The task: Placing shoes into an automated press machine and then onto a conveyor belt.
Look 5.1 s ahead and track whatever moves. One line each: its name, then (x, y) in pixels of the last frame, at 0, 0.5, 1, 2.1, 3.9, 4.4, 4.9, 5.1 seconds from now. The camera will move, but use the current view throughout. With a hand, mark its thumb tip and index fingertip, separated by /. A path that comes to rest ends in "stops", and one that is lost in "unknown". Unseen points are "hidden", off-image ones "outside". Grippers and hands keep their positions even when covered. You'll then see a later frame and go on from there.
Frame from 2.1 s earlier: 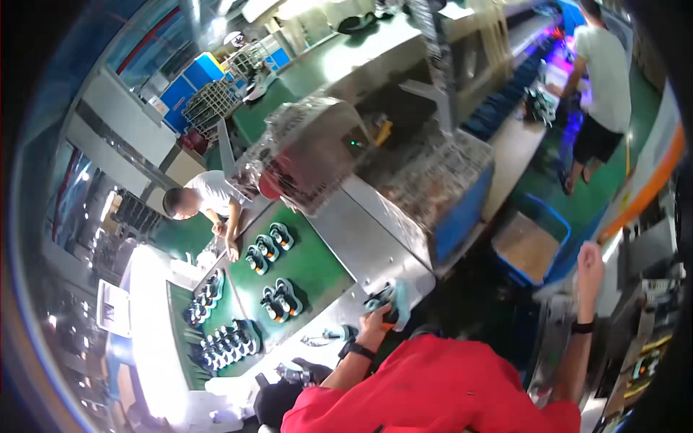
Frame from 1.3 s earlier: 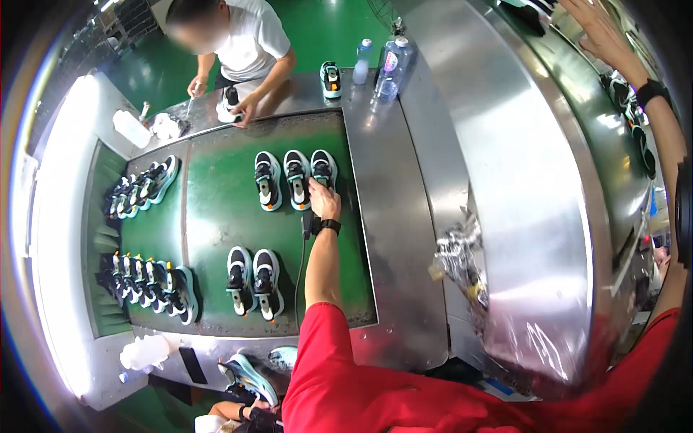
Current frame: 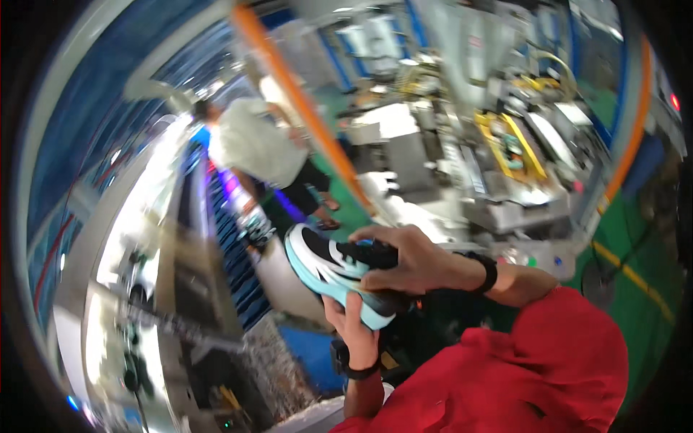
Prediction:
black and mint sneaker: (344, 271) (551, 175) (561, 141) (489, 156) hidden hidden hidden hidden
black and mint sneaker: (511, 149) (511, 149) (498, 156) (433, 265) outside outside outside outside
black and mint sneaker: hidden hidden hidden hidden (141, 361) (144, 362) (148, 362) (150, 386)
left hand: (346, 293)/(333, 271) (501, 153)/(489, 158) (498, 156)/(495, 157) (418, 289)/(417, 287) outside outside outside outside
right hand: (373, 280)/(362, 244) (560, 177)/(563, 164) (566, 139)/(574, 134) (465, 270)/(464, 265) (387, 108)/(378, 102) unknown

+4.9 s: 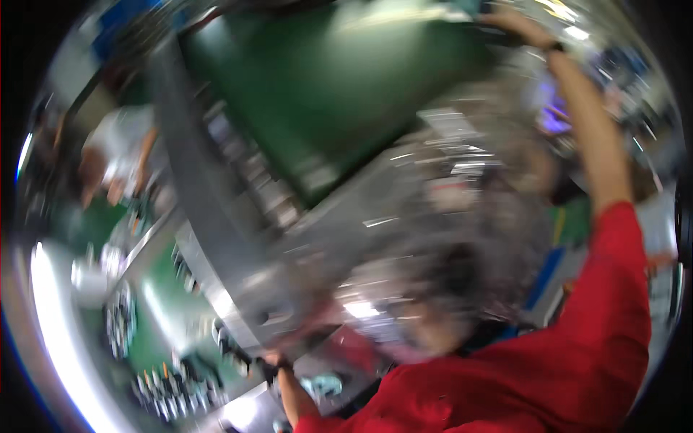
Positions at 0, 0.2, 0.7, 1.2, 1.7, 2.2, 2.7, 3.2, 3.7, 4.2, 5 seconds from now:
black and mint sneaker: (231, 346) (268, 315) hidden hidden hidden hidden hidden (258, 313) stops
black and mint sneaker: (472, 11) (478, 14) (580, 350) (580, 402) outside (572, 404) (586, 395) (584, 397) (584, 397) hidden hidden
black and mint sneaker: hidden hidden (577, 397) (577, 397) (575, 392) (578, 398) (569, 362) (547, 381) (474, 367) (313, 310) (290, 306)
black and mint sneaker: outside outside outside outside outside outside outside outside outside outside (271, 5)
left hand: (268, 337)/(263, 334) (292, 318)/(269, 319) (569, 322)/(578, 333) (574, 402)/(580, 386) (567, 397)/(576, 381) (573, 392)/(571, 389) (555, 362)/(555, 354) (530, 381)/(528, 376) (459, 365)/(458, 360) (311, 308)/(306, 308) (290, 309)/(273, 309)
right hand: (486, 22)/(493, 24) (513, 42)/(522, 8) (600, 336)/(618, 331) (570, 409)/(575, 404) outside (577, 403)/(573, 407) (576, 392)/(583, 391) (515, 367)/(517, 367) (524, 362)/(522, 363) (619, 205)/(624, 196) (256, 27)/outside

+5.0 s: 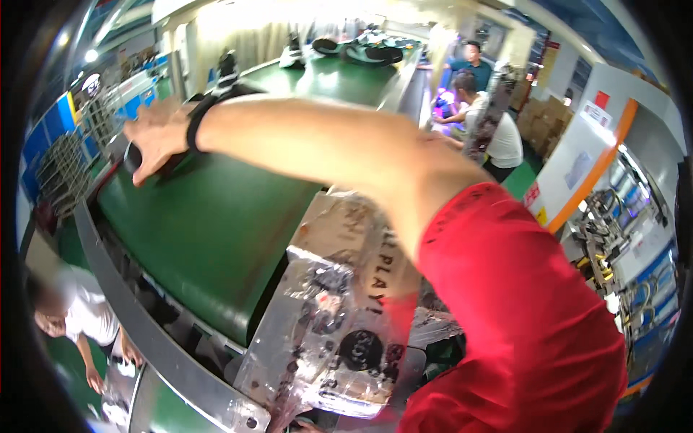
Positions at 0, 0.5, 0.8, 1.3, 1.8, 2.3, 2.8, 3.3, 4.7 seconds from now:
black and mint sneaker: (146, 155) (210, 107) (520, 96) (595, 288) (609, 335) (609, 372) (597, 312) (600, 305) hidden
black and mint sneaker: hidden hidden hidden (603, 314) (603, 314) (592, 307) (594, 303) (549, 311) (227, 362)
left hand: (295, 418)/(281, 426) (300, 419)/(275, 429) (403, 371)/(394, 358) (567, 290)/(572, 291) (601, 324)/(593, 316) (587, 318)/(584, 307) (582, 307)/(578, 305) (537, 326)/(532, 325) (231, 366)/(226, 373)
right hand: (141, 185)/(136, 130) (239, 100)/(227, 73) (497, 58)/(479, 35) (591, 262)/(585, 248) (603, 345)/(605, 341) (609, 377)/(612, 381) (600, 310)/(600, 315) (585, 312)/(587, 307) (237, 98)/(217, 80)

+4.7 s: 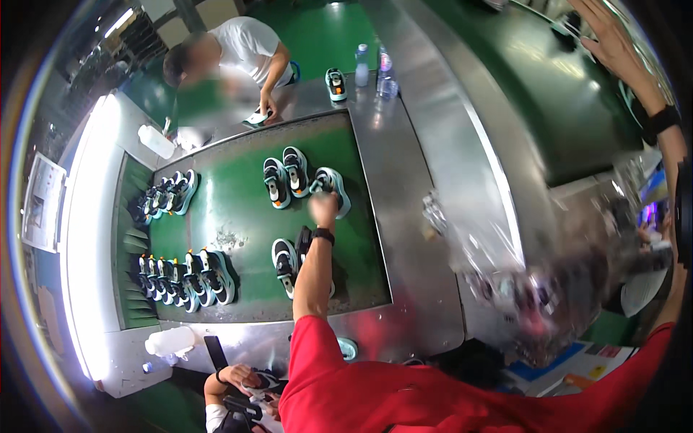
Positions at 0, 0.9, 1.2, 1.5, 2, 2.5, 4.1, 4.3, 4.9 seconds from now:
left hand: (327, 198)/(315, 199) (415, 284)/(413, 281) (528, 343)/(527, 332) (604, 384)/(612, 354) outside outside (532, 424)/(530, 418) (531, 423)/(529, 418) (513, 429)/(510, 424)
right hand: (568, 30)/(563, 6) (600, 70)/(601, 47) unknown

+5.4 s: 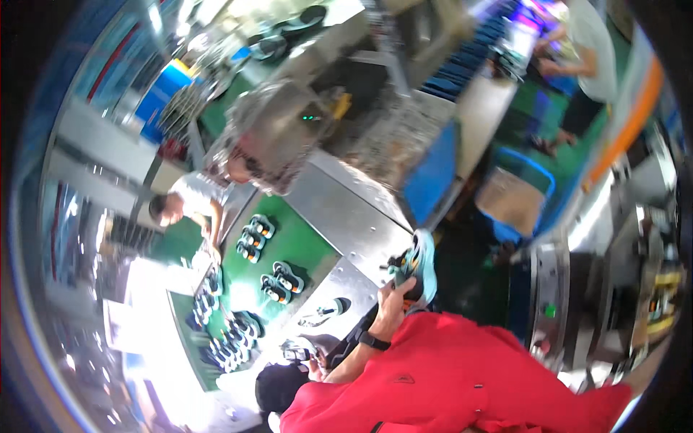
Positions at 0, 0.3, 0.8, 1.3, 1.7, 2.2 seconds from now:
black and mint sneaker: (416, 271) (342, 263) (312, 270) (301, 246) (296, 231) hidden
black and mint sneaker: (269, 47) (269, 47) (268, 51) (256, 42) (387, 184) (585, 322)
left hand: (411, 280)/(410, 274) (344, 270)/(342, 270) (318, 269)/(309, 272) (312, 255)/(305, 254) (378, 192)/(419, 199) (565, 324)/(578, 293)

